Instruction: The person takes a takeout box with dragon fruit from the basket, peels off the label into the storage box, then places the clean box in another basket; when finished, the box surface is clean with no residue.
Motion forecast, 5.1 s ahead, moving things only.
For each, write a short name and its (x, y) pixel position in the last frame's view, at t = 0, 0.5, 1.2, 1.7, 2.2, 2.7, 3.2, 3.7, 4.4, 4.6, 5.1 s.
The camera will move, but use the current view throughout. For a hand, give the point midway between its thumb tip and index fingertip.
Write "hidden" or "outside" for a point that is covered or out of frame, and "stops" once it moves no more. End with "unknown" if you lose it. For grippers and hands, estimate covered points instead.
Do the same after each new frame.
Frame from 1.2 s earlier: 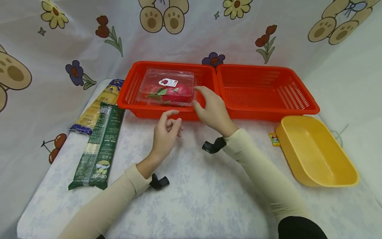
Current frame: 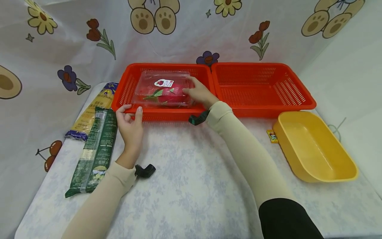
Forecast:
clear plastic box with dragon fruit: (163, 88) (172, 86) (197, 80) (206, 103) (208, 133) (196, 147) (199, 149) stops
white dragon fruit sticker label: (164, 83) (171, 80) (198, 69) (208, 95) (209, 127) (194, 142) (200, 143) stops
left hand: (136, 106) (136, 106) (136, 106) (136, 106) (137, 106) (136, 106) (136, 106) (136, 106) (150, 125) (161, 133) (173, 144)
right hand: (186, 82) (193, 73) (233, 68) (248, 97) (248, 128) (230, 140) (235, 144) stops

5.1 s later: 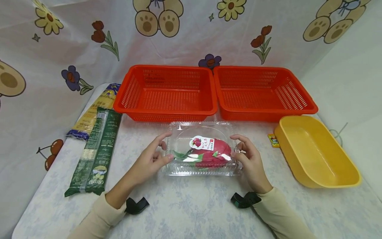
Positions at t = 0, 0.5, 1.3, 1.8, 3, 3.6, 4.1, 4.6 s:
white dragon fruit sticker label: (202, 143) (201, 143) (202, 144) (202, 144) (185, 148) (185, 149) (183, 149) (196, 140)
right hand: (235, 144) (236, 141) (220, 139) (209, 145) (205, 146) (192, 153) (191, 152) (197, 147)

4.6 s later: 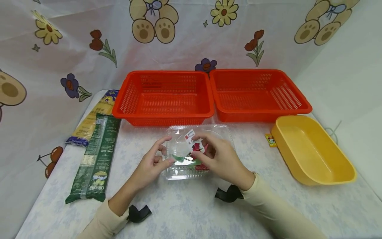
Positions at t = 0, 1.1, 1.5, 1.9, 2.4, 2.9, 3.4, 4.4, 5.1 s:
clear plastic box with dragon fruit: (199, 151) (201, 151) (201, 151) (201, 151) (201, 152) (201, 152) (201, 151) (201, 151) (205, 144)
white dragon fruit sticker label: (195, 141) (302, 142) (302, 147) (303, 155) (303, 155) hidden hidden hidden hidden
right hand: (196, 149) (308, 143) (314, 147) (331, 149) (318, 117) (297, 102) (288, 111) (292, 107) (293, 108)

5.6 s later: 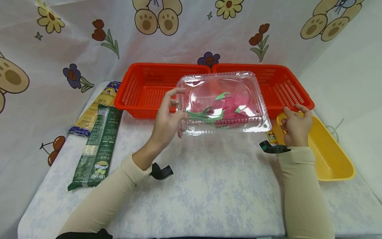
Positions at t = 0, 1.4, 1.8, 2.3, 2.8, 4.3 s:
clear plastic box with dragon fruit: (222, 104) (250, 80) (249, 85) (256, 86) (263, 90) (262, 90)
left hand: (187, 100) (233, 63) (239, 70) (246, 76) (249, 86) (211, 115)

